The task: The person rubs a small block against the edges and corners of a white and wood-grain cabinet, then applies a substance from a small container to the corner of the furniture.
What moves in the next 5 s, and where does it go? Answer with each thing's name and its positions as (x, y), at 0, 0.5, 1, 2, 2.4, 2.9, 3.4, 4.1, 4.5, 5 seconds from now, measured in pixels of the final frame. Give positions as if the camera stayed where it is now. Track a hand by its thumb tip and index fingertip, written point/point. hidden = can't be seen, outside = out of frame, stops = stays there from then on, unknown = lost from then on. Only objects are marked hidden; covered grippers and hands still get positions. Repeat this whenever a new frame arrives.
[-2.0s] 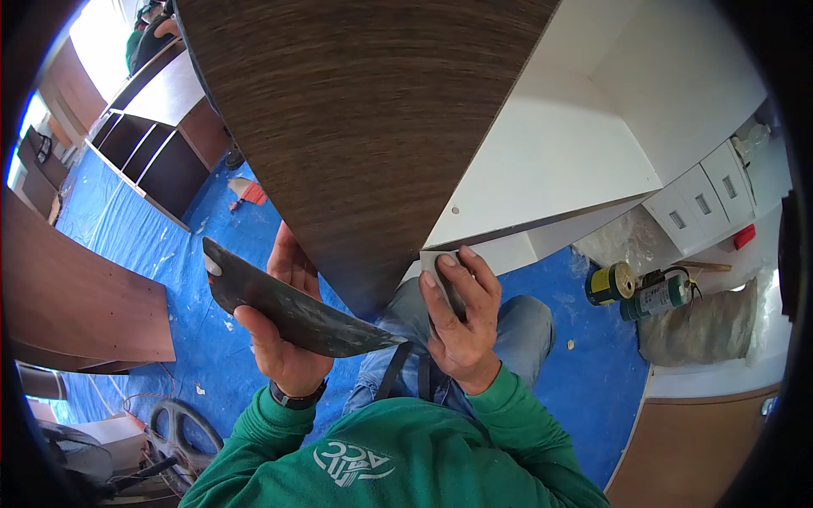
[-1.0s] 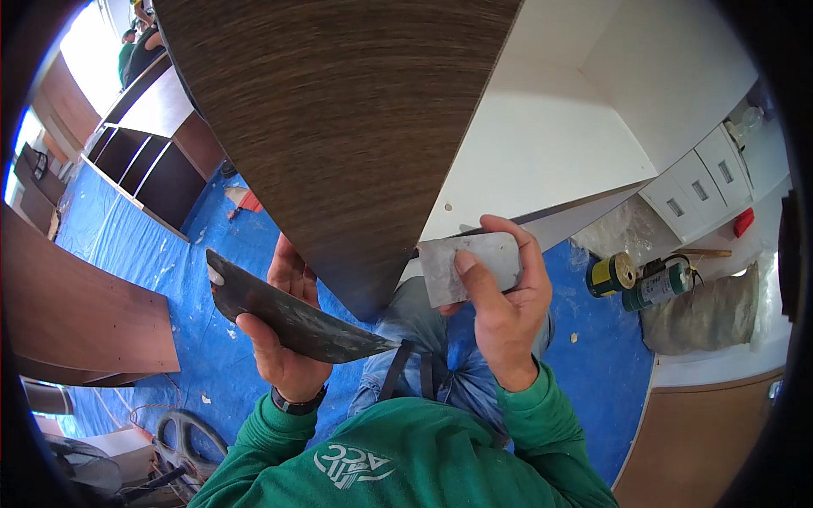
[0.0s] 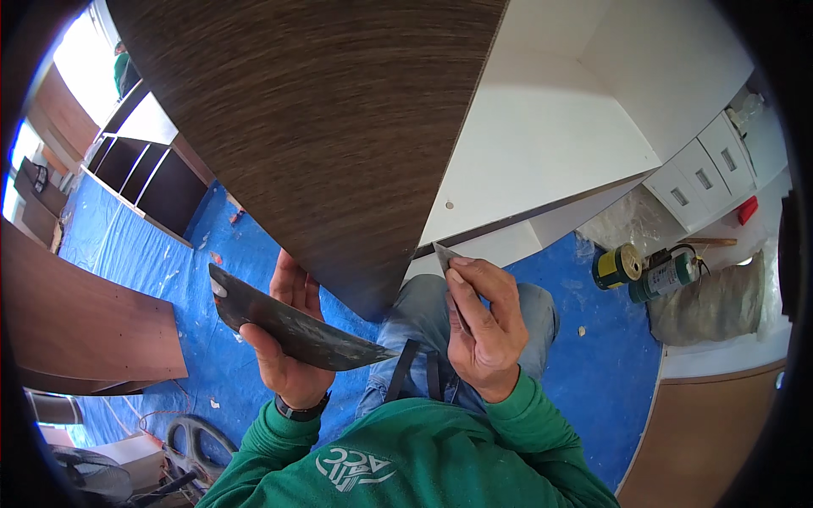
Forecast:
large dark metal scraper: (285, 326) (285, 323) (285, 323) (284, 324) (285, 323) (284, 326) (284, 353) (339, 356) (342, 349) (343, 344)
small gray metal scraper: (452, 279) (437, 286) (437, 284) (430, 291) (490, 280) (483, 245) (557, 245) (536, 231) (518, 241) (560, 228)
right hand: (449, 296)/(451, 272) (422, 300)/(420, 276) (422, 298)/(423, 275) (416, 303)/(413, 284) (486, 277)/(499, 251) (479, 231)/(496, 198) (568, 239)/(577, 216) (540, 229)/(544, 225) (515, 240)/(522, 233) (564, 218)/(563, 215)

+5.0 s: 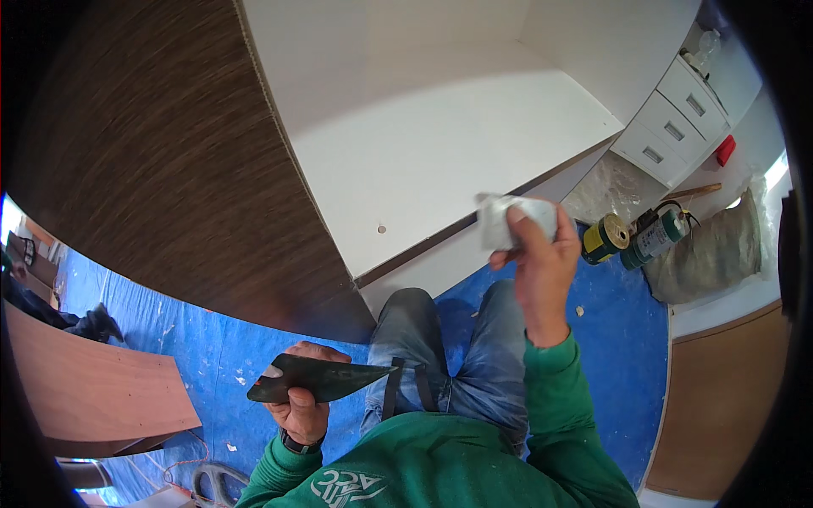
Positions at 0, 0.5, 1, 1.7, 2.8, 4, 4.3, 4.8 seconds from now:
large dark metal scraper: (311, 378) (308, 381) (312, 381) (317, 380) (358, 336) (478, 23) (456, 71) (461, 68)
small gray metal scraper: (514, 222) (535, 206) (525, 212) (483, 235) (590, 177) (521, 229) (608, 161) (539, 212)
left hand: (294, 398)/(310, 362) (290, 401)/(309, 369) (296, 401)/(312, 370) (304, 401)/(320, 367) (353, 353)/(342, 310) outside (461, 31)/(441, 67) (470, 28)/(436, 63)
right hand: (517, 211)/(516, 208) (538, 198)/(539, 193) (532, 208)/(529, 202) (489, 230)/(488, 225) (599, 174)/(594, 170) (524, 233)/(514, 226) (615, 157)/(609, 156) (540, 215)/(535, 208)

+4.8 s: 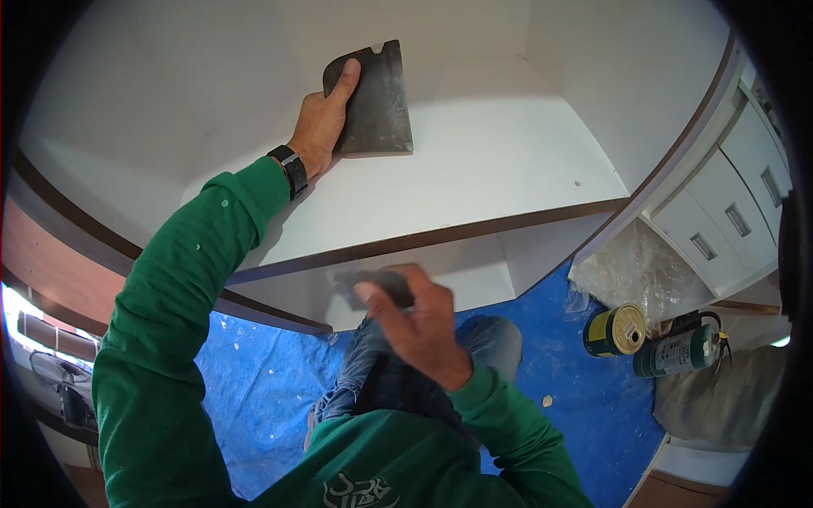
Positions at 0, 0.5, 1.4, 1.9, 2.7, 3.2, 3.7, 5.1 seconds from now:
large dark metal scraper: (373, 102) (378, 107) (366, 112) (364, 110) (445, 103) (443, 99) (426, 94) (454, 104)
small gray metal scraper: (375, 288) (623, 231) (603, 230) (603, 225) (603, 225) (570, 237) (595, 227) (664, 206)
left hand: (355, 59)/(364, 95) (360, 61)/(375, 101) (350, 63)/(368, 97) (349, 63)/(363, 98) (443, 55)/(448, 94) (449, 49)/(448, 86) (441, 49)/(432, 77) (466, 61)/(448, 104)
right hand: (368, 292)/(378, 282) (629, 230)/(628, 226) (613, 233)/(608, 229) (613, 229)/(609, 226) (613, 231)/(606, 228) (578, 237)/(571, 232) (603, 227)/(596, 223) (660, 211)/(664, 202)

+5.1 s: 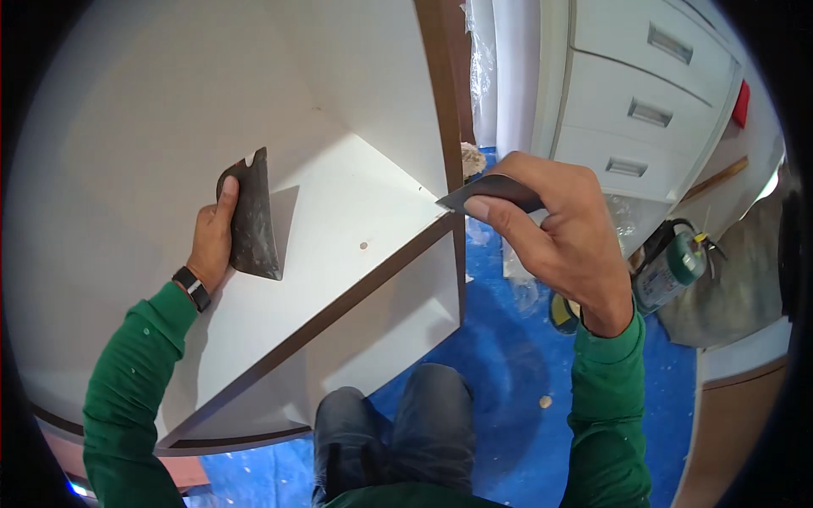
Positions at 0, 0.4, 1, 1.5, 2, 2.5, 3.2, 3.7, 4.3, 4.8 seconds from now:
large dark metal scraper: (252, 216) (258, 216) (263, 214) (266, 214) (266, 215) (264, 215) (271, 210) (281, 205) (278, 205) (282, 199)
small gray metal scraper: (489, 194) (446, 198) (439, 202) (459, 193) (459, 191) (453, 186) (367, 263) (418, 243) (328, 302) (340, 293)
left hand: (230, 177)/(256, 213) (233, 179)/(263, 214) (238, 178)/(266, 214) (238, 178)/(266, 213) (237, 176)/(268, 214) (236, 177)/(269, 211) (243, 176)/(269, 214) (247, 173)/(272, 214) (246, 177)/(265, 211) (246, 167)/(276, 205)
right hand: (485, 206)/(488, 188) (450, 203)/(451, 190) (442, 207)/(445, 195) (459, 195)/(462, 182) (458, 196)/(464, 184) (456, 192)/(460, 181) (378, 267)/(384, 253) (404, 234)/(415, 231) (314, 293)/(331, 290) (321, 290)/(339, 290)

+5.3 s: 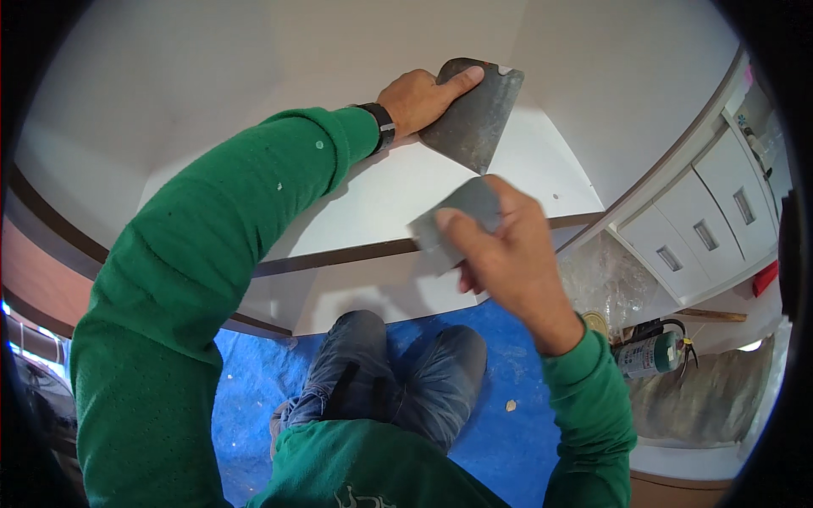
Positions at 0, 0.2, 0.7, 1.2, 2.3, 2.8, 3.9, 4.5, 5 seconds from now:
large dark metal scraper: (474, 113) (481, 109) (468, 99) (458, 102) (460, 315) (461, 327) (448, 317) (448, 330) (449, 336)
small gray metal scraper: (455, 224) (496, 216) (362, 238) (534, 281) (517, 357) (499, 371) (519, 358) (517, 382) (501, 385)
left hand: (479, 77)/(447, 110) (480, 69)/(458, 105) (464, 57)/(452, 96) (470, 87)/(467, 93) (467, 322)/(471, 303) (467, 340)/(474, 327) (441, 310)/(447, 294) (452, 342)/(455, 318) (454, 356)/(460, 336)
right hand: (449, 212)/(454, 218) (483, 208)/(485, 212) (350, 231)/(361, 222) (533, 292)/(527, 276) (501, 369)/(500, 345) (487, 388)/(488, 376) (515, 375)/(527, 343) (498, 390)/(507, 365) (482, 400)/(486, 376)

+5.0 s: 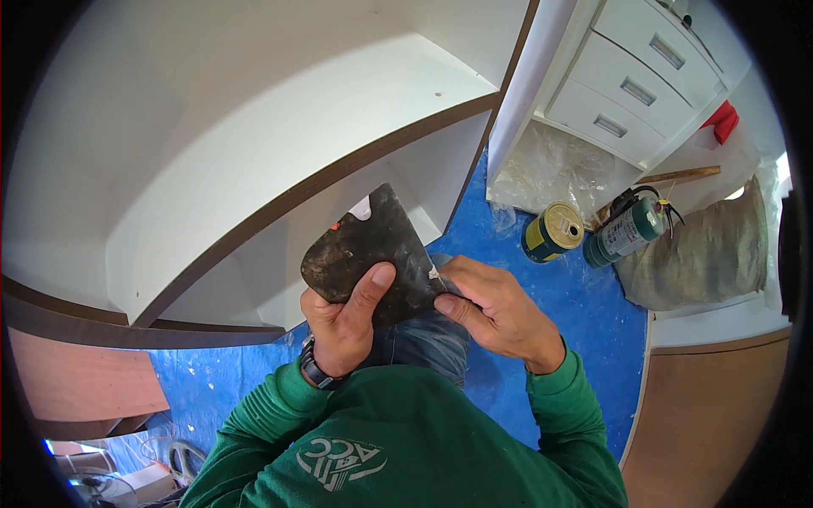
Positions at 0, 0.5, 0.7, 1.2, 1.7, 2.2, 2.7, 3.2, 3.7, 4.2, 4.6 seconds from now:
large dark metal scraper: (370, 254) (356, 227) (380, 239) (407, 275) (413, 260) (410, 262) (422, 251) (441, 231) (464, 226) (538, 235) (473, 94)
small gray metal scraper: (450, 287) (482, 278) (458, 279) (472, 254) (473, 249) (481, 267) (490, 274) (531, 266) (527, 271) (598, 291) (544, 304)
left hand: (381, 270)/(382, 251) (358, 239)/(352, 211) (390, 253)/(386, 221) (410, 282)/(394, 250) (396, 243)/(416, 264) (387, 246)/(413, 253) (415, 248)/(410, 227) (437, 222)/(437, 198) (464, 222)/(470, 214) (538, 239)/(546, 236) (467, 63)/(464, 67)
right hand: (436, 307)/(431, 284) (482, 274)/(478, 261) (457, 270)/(452, 271) (474, 242)/(468, 243) (480, 240)/(471, 242) (486, 271)/(482, 265) (481, 287)/(474, 267) (524, 291)/(528, 266) (531, 281)/(535, 276) (602, 304)/(610, 301) (546, 307)/(544, 307)

